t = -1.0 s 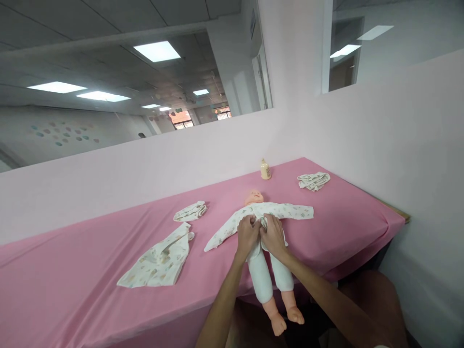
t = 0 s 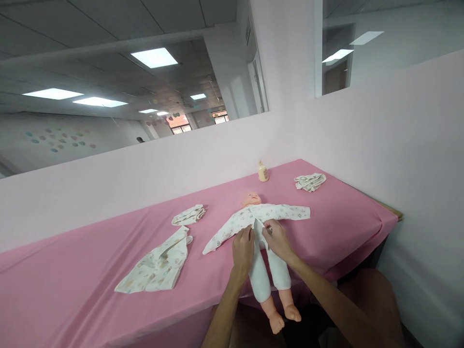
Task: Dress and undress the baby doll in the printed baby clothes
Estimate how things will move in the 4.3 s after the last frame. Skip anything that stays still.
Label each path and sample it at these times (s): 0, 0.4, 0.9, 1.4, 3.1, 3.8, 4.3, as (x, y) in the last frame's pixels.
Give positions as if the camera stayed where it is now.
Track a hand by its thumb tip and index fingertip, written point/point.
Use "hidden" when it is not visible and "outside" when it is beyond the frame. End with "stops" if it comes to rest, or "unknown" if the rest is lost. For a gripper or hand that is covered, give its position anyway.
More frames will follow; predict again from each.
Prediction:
left hand: (250, 232)/(253, 228) (252, 230)/(257, 232) (252, 235)/(258, 236) (253, 236)/(259, 236) (239, 254)/(242, 252) (235, 221)/(234, 218) (239, 245)/(240, 240)
right hand: (267, 228)/(263, 230) (265, 227)/(262, 226) (261, 229)/(259, 231) (262, 232)/(257, 233) (282, 241)/(278, 247) (278, 217)/(278, 221) (321, 197)/(314, 193)

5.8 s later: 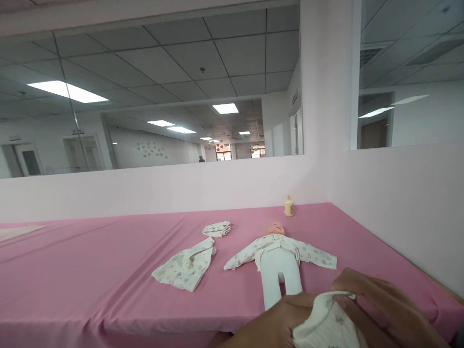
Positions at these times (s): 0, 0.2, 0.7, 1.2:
printed baby pants: (330, 326) (326, 322) (302, 343) outside
left hand: outside/(331, 347) outside/(294, 329) (309, 325)/(308, 317) outside/(283, 338)
right hand: (339, 299)/(341, 320) (352, 280)/(345, 284) (324, 346)/(308, 317) (318, 332)/(330, 336)

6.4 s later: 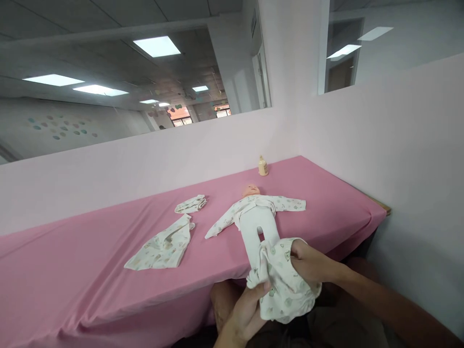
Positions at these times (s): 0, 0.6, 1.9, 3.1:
printed baby pants: (284, 280) (261, 302) (264, 327) (265, 323)
left hand: (272, 284)/(280, 263) (238, 298)/(245, 285) (249, 303)/(257, 295) (250, 305)/(258, 298)
right hand: (278, 263)/(269, 266) (272, 249)/(268, 251) (274, 271)/(249, 255) (266, 280)/(249, 275)

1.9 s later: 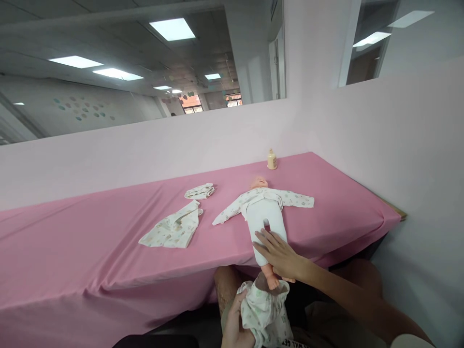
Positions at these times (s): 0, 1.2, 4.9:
printed baby pants: (265, 312) (266, 309) (250, 253)
right hand: (277, 262)/(254, 245) (269, 270)/(253, 263) (257, 252)/(255, 252)

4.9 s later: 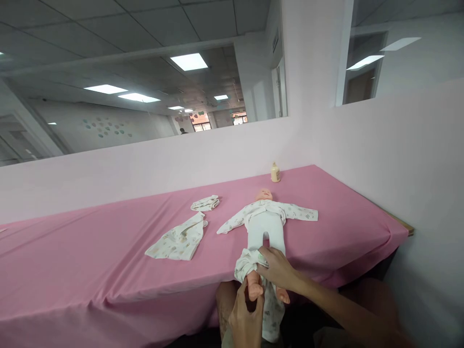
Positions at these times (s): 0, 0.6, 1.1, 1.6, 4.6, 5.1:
printed baby pants: (254, 267) (259, 277) (270, 287) (256, 275) hidden (268, 259)
right hand: (261, 266)/(259, 265) (271, 285)/(268, 282) (260, 263)/(265, 270) (272, 270)/(276, 267) unknown

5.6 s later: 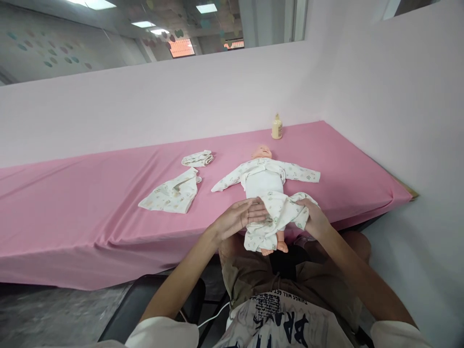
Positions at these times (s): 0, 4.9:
printed baby pants: (276, 216) (299, 234)
left hand: (259, 201)/(267, 202) (302, 250)/(292, 216)
right hand: (294, 201)/(296, 203) (303, 214)/(287, 217)

